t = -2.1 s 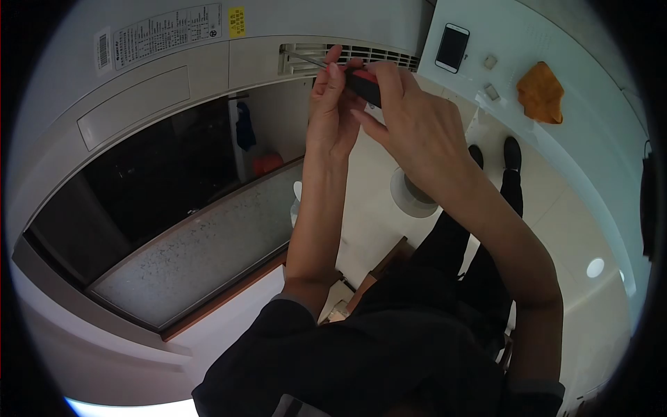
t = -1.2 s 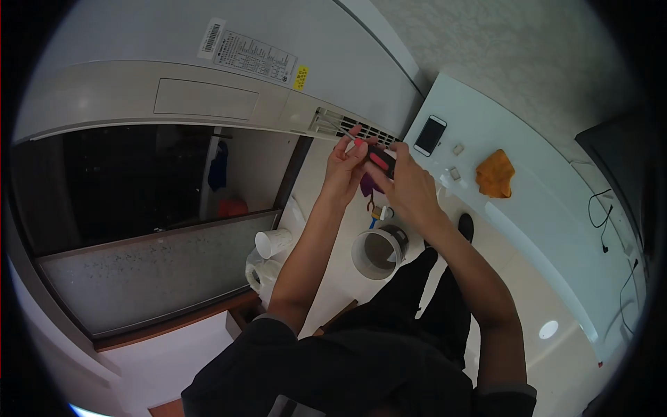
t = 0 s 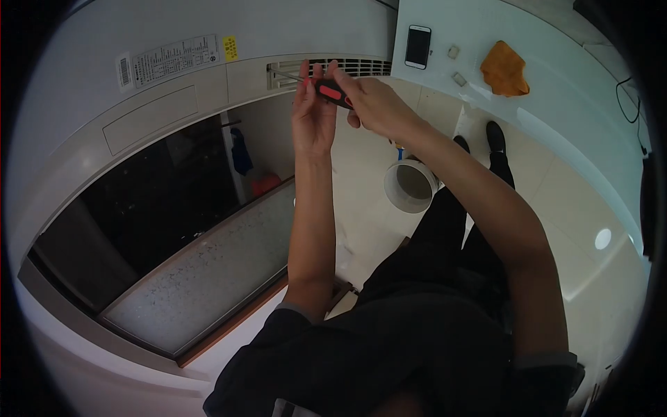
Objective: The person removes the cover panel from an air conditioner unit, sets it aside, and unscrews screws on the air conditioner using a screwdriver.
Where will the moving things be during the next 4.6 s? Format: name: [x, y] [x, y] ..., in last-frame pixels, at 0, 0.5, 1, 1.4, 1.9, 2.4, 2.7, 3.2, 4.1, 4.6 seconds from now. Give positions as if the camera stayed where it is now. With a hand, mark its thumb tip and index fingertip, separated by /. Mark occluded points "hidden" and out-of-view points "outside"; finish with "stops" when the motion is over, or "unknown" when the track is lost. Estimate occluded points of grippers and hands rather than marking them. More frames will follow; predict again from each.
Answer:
red and black screwdriver: [313, 83] [313, 78] [311, 73] [311, 72] [318, 75] [379, 167] [382, 178] [325, 145] [294, 141] [290, 128]
small beige plastic cover: [460, 79] [460, 79] [460, 79] [460, 79] [460, 79] [460, 79] [455, 74] [352, 116] [325, 104] [303, 91]
left hand: [304, 81]/[308, 62] [305, 78]/[309, 60] [310, 71]/[317, 55] [300, 74]/[308, 56] [305, 76]/[313, 58] [386, 156]/[392, 156] [388, 174]/[394, 174] [335, 126]/[339, 120] [303, 118]/[301, 118] [297, 104]/[295, 108]
right hand: [330, 92]/[351, 98] [330, 93]/[353, 77] [333, 89]/[360, 76] [331, 91]/[355, 76] [339, 89]/[362, 84] [452, 87]/[464, 79] [455, 80]/[463, 72] [353, 108]/[359, 106] [306, 102]/[301, 92] [291, 93]/[297, 84]

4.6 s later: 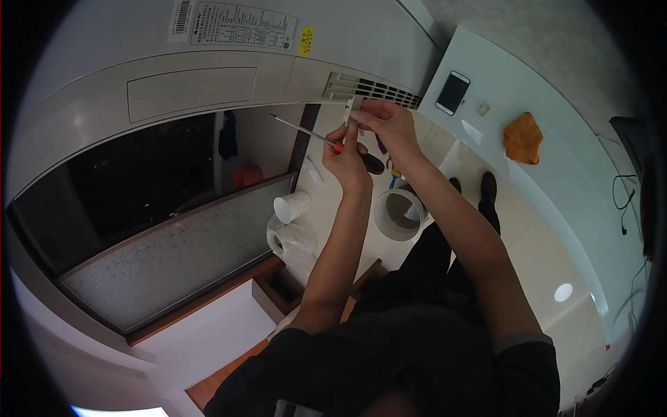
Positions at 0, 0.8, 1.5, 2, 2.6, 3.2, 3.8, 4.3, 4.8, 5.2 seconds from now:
red and black screwdriver: [338, 148] [335, 169] [325, 179] [336, 186] [357, 222] [372, 234] [377, 249] [369, 270] [302, 320] [261, 299]
small beige plastic cover: [352, 109] [341, 88] [335, 86] [347, 87] [317, 91] [317, 91] [317, 91] hidden hidden hidden
small beige plastic cover: [483, 108] [483, 108] [483, 108] [483, 108] [473, 105] [462, 102] [454, 106] [386, 247] [299, 320] [263, 307]
left hand: [353, 126]/[348, 128] [346, 149]/[342, 146] [336, 160]/[333, 158] [348, 169]/[346, 167] [366, 210]/[364, 208] [379, 223]/[379, 221] [381, 237]/[382, 235] [371, 259]/[379, 259] [305, 315]/[308, 314] [257, 293]/[260, 290]
right hand: [357, 114]/[362, 105] [344, 89]/[342, 84] [327, 85]/[340, 85] [340, 92]/[356, 89] [474, 121]/[473, 113] [460, 106]/[466, 103] [453, 108]/[455, 104] [390, 246]/[394, 243] [305, 316]/[304, 313] [268, 306]/[271, 302]

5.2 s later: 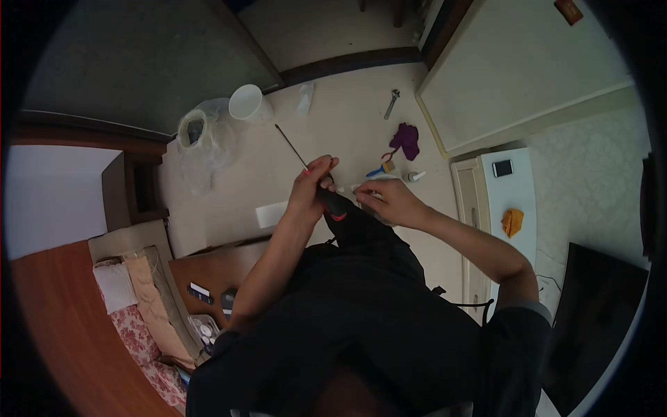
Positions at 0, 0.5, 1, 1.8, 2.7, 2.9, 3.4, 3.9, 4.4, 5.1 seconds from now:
red and black screwdriver: [312, 175] [295, 22] outside outside outside outside outside outside outside outside
small beige plastic cover: [356, 193] hidden hidden hidden hidden hidden hidden hidden hidden outside
left hand: [325, 160]/[328, 158] outside outside outside [480, 4]/[477, 5] [484, 8]/[482, 9] outside/[483, 0] outside outside outside
right hand: [358, 198]/[356, 193] [310, 32]/[317, 32] outside outside outside outside outside outside outside outside

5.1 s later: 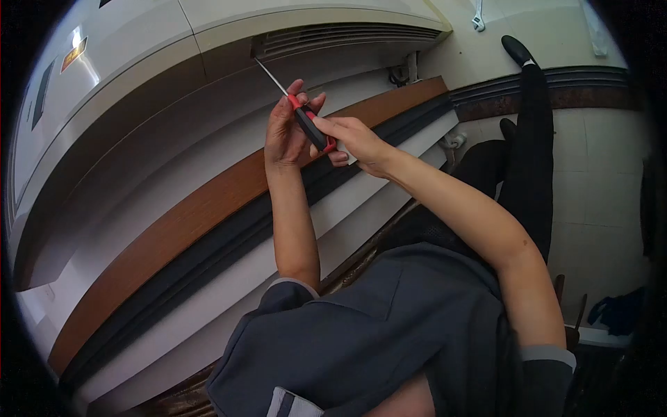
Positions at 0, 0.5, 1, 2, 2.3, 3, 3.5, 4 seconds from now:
red and black screwdriver: [294, 102] [289, 100] [283, 103] [277, 108] [292, 100] [281, 105] [289, 109] [282, 100]
small beige plastic cover: [348, 154] [329, 128] [329, 137] [330, 154] [330, 126] [333, 152] [324, 135] [317, 133]
left hand: [282, 99]/[301, 81] [277, 94]/[292, 76] [273, 99]/[286, 76] [274, 101]/[286, 82] [292, 94]/[306, 80] [276, 106]/[292, 91] [281, 108]/[298, 91] [266, 91]/[279, 101]
right hand: [321, 117]/[316, 137] [303, 138]/[316, 130] [306, 135]/[317, 122] [291, 130]/[309, 135] [304, 131]/[328, 112] [299, 121]/[298, 134] [303, 145]/[315, 133] [306, 139]/[317, 119]

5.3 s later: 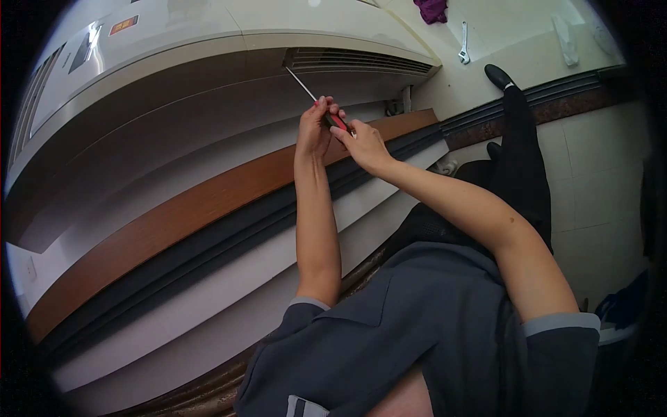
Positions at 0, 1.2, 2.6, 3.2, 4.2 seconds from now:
red and black screwdriver: [319, 105] [304, 125] [334, 125] [321, 130] [324, 126]
left hand: [320, 96]/[333, 99] [299, 131]/[310, 124] [338, 140]/[351, 131] [316, 164]/[331, 151] [329, 147]/[344, 138]
right hand: [334, 125]/[347, 133] [513, 183]/[514, 188] [312, 115]/[321, 113] [296, 109]/[304, 104] [310, 112]/[318, 108]

